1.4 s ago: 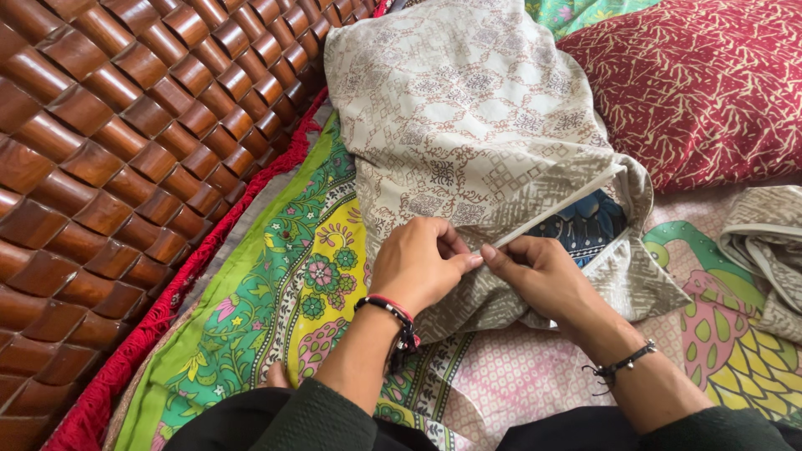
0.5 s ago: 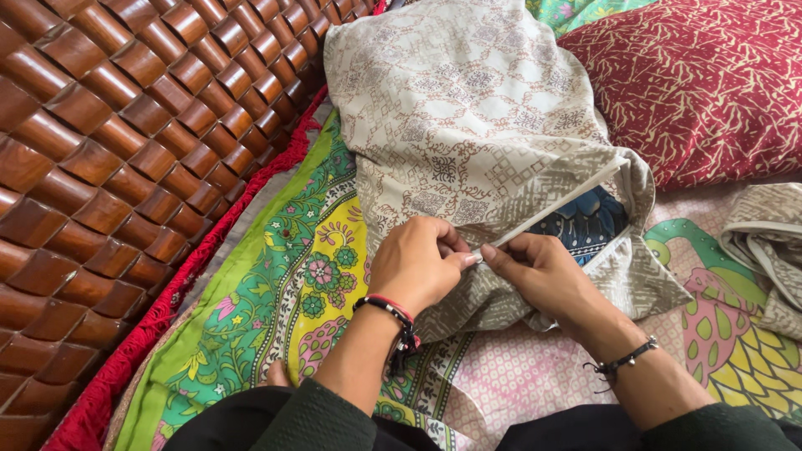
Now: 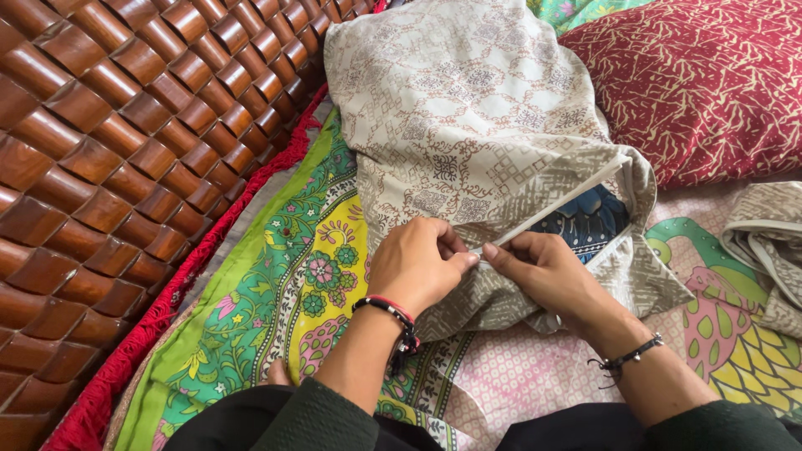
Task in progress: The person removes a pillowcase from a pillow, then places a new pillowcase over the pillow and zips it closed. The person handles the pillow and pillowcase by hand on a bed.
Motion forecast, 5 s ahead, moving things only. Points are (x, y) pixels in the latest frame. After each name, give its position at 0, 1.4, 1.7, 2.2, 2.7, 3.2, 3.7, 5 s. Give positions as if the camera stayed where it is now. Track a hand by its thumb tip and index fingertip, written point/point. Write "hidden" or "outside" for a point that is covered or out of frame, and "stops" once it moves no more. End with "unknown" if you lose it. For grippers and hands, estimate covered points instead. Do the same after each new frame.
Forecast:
left hand: (473, 260)/(457, 258) (468, 260)/(453, 260) (457, 259)/(447, 258) (469, 262)/(455, 261) (455, 263)/(444, 263) (464, 260)/(450, 260) (456, 259)/(442, 260) (452, 262)/(443, 260)
right hand: (488, 254)/(493, 271) (480, 257)/(486, 276) (480, 254)/(486, 276) (479, 259)/(480, 270) (479, 256)/(479, 268) (473, 256)/(481, 273) (478, 254)/(485, 272) (469, 250)/(470, 276)

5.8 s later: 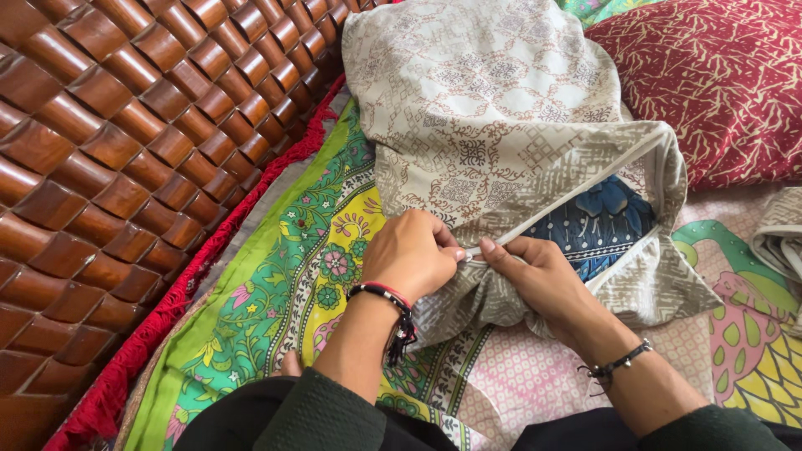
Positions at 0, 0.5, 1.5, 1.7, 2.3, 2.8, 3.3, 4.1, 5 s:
left hand: (460, 255)/(450, 255) (465, 256)/(454, 255) (449, 248)/(436, 254) (448, 246)/(432, 248) (442, 255)/(429, 253) (445, 257)/(430, 252) (435, 254)/(426, 255) (426, 254)/(405, 242) (456, 250)/(449, 243)
right hand: (486, 244)/(477, 268) (476, 251)/(471, 267) (476, 245)/(492, 252) (457, 239)/(477, 245) (465, 240)/(453, 257) (456, 245)/(448, 262) (467, 240)/(455, 259) (458, 237)/(454, 256) (479, 240)/(482, 248)

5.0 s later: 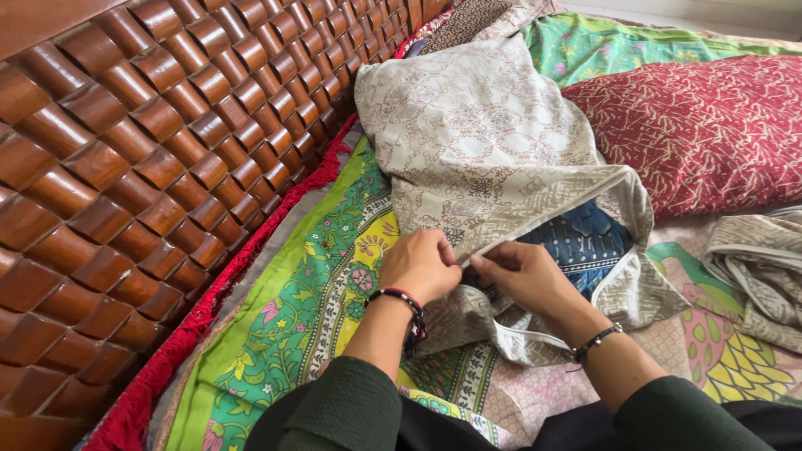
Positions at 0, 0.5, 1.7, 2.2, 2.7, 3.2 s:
pillow with blue patterned cover: (574, 246) (549, 252) (551, 245) (552, 265) (560, 267) (562, 261)
left hand: (454, 270)/(448, 264) (438, 282)/(443, 244) (439, 259)/(471, 199) (491, 282)/(516, 219) (535, 306)/(553, 243) (490, 273)/(530, 225)
right hand: (474, 261)/(476, 269) (489, 296)/(487, 246) (518, 260)/(503, 230) (558, 300)/(553, 234) (601, 269)/(619, 251) (622, 314)/(637, 244)

